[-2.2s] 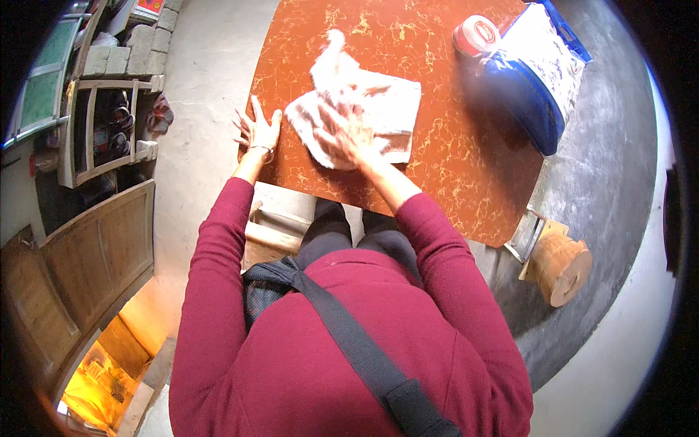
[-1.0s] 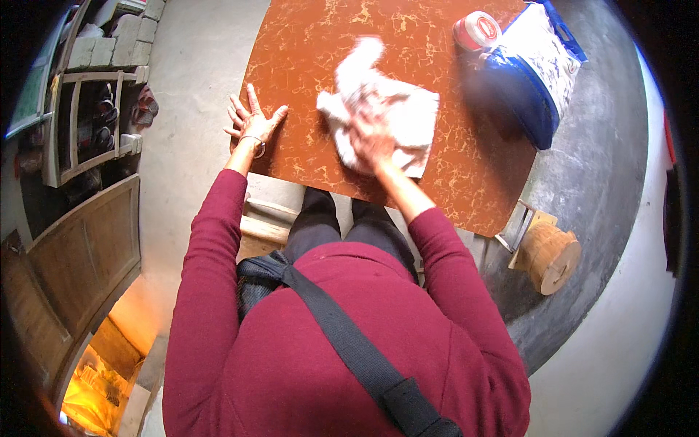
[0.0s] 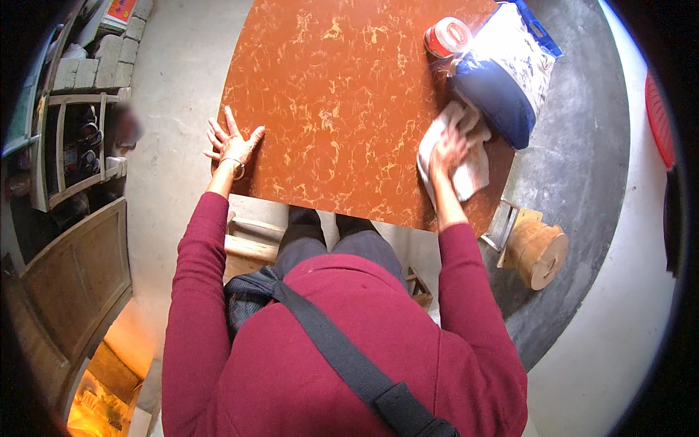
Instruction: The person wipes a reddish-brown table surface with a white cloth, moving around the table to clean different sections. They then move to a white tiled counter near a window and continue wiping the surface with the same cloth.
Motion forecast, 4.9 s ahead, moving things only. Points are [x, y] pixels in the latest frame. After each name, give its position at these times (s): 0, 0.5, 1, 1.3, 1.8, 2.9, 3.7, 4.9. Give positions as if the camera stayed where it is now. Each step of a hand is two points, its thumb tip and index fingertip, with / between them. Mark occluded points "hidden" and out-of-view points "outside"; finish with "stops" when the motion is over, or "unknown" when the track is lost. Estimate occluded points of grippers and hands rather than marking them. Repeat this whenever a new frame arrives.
white cloth: [457, 151] [439, 178] [396, 185] [480, 186] [419, 189] [330, 126] [352, 73] [266, 142]
right hand: [443, 134]/[454, 122] [425, 178]/[427, 162] [382, 195]/[381, 181] [475, 165]/[482, 160] [408, 198]/[405, 182] [314, 150]/[308, 139] [339, 81]/[335, 71] [247, 179]/[242, 170]

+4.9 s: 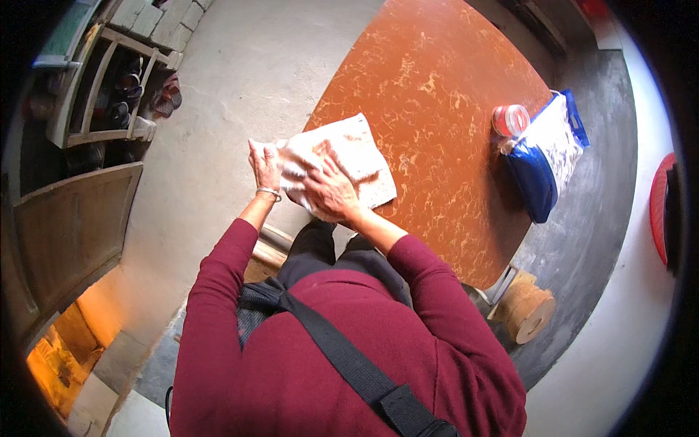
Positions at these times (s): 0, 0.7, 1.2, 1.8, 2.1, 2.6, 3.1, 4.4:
white cloth: [339, 164] [471, 239] [499, 252] [510, 235] [495, 230] [423, 127] [343, 183] [414, 89]
left hand: [267, 146]/[247, 141] [381, 206]/[374, 153] [379, 206]/[378, 152] [377, 209]/[375, 154] [379, 212]/[377, 156] [363, 209]/[378, 177] [238, 156]/[245, 141] [330, 9]/[340, 10]
right hand: [310, 192]/[307, 183] [457, 228]/[465, 221] [497, 244]/[502, 237] [516, 224]/[523, 218] [488, 217]/[495, 211] [402, 121]/[403, 113] [317, 200]/[318, 188] [404, 86]/[414, 79]

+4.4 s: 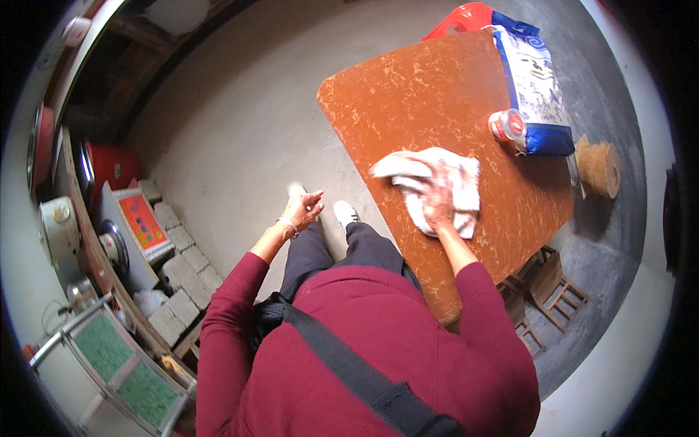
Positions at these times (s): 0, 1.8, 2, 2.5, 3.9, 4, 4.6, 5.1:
white cloth: [435, 186] [452, 104] [478, 99] [459, 71] [407, 143] [376, 136] [412, 111] [461, 123]
left hand: [321, 205]/[322, 192] [329, 127]/[340, 72] [330, 128]/[342, 73] [333, 130]/[340, 77] [341, 121]/[349, 69] [334, 118]/[342, 70] [335, 121]/[346, 69] [337, 124]/[344, 71]
right hand: [427, 191]/[426, 177] [441, 93]/[455, 85] [467, 86]/[480, 84] [451, 67]/[456, 57] [386, 129]/[399, 126] [357, 134]/[366, 120] [391, 104]/[405, 92] [443, 101]/[459, 92]

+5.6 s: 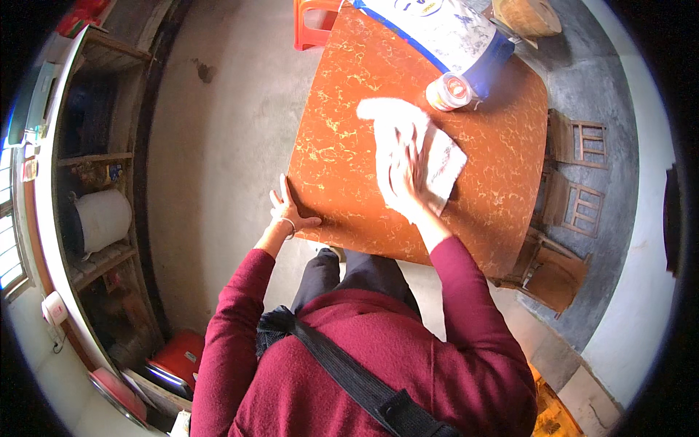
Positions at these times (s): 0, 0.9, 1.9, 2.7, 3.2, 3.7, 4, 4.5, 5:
white cloth: [415, 153] [367, 88] [354, 204] [475, 234] [504, 238] [480, 195] [470, 165] [489, 194] [413, 218]
left hand: [318, 226]/[277, 179] [319, 227]/[279, 180] [295, 213]/[273, 185] [372, 214]/[341, 166] [367, 215]/[336, 166] [372, 218]/[339, 169] [371, 219]/[339, 169] [375, 220]/[346, 169] [357, 230]/[347, 180]
right hand: [386, 156]/[389, 131] [341, 100]/[335, 81] [329, 216]/[330, 197] [464, 231]/[473, 222] [498, 230]/[506, 223] [478, 197]/[479, 185] [450, 161]/[447, 157] [485, 195]/[486, 185] [404, 233]/[397, 221]

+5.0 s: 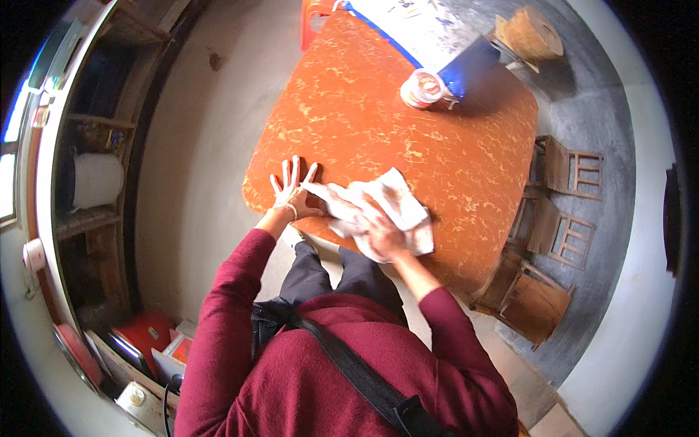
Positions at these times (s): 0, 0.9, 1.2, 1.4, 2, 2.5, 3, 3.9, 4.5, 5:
white cloth: [378, 214] [318, 210] [409, 246] [460, 230] [374, 221] [368, 142] [366, 87] [474, 176] [404, 227] [462, 239]
left hand: [319, 217]/[316, 165] [246, 183]/[219, 171] [305, 199]/[270, 163] [308, 209]/[276, 163] [305, 210]/[273, 163] [308, 212]/[274, 166] [309, 214]/[276, 168] [306, 211]/[271, 166] [299, 208]/[266, 162] [293, 206]/[264, 161]
right hand: [367, 228]/[361, 214] [306, 235]/[296, 227] [403, 255]/[395, 247] [456, 231]/[461, 219] [368, 237]/[361, 220] [335, 149]/[337, 130] [363, 96]/[367, 78] [464, 163]/[471, 156] [393, 237]/[396, 221] [440, 230]/[453, 220]

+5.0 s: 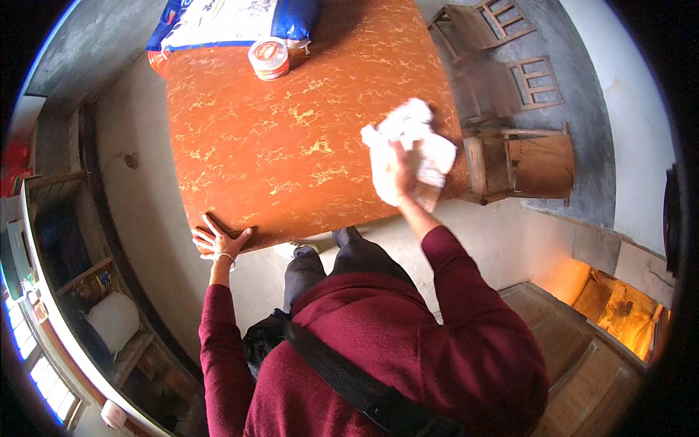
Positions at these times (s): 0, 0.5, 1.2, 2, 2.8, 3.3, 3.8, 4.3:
white cloth: [411, 153] [449, 149] [393, 152] [301, 137] [237, 105] [251, 201] [391, 110] [375, 177]
right hand: [385, 160]/[390, 143] [443, 153]/[448, 141] [388, 158]/[385, 146] [295, 149]/[287, 135] [215, 121]/[207, 108] [251, 227]/[230, 219] [377, 112]/[381, 98] [377, 191]/[371, 177]

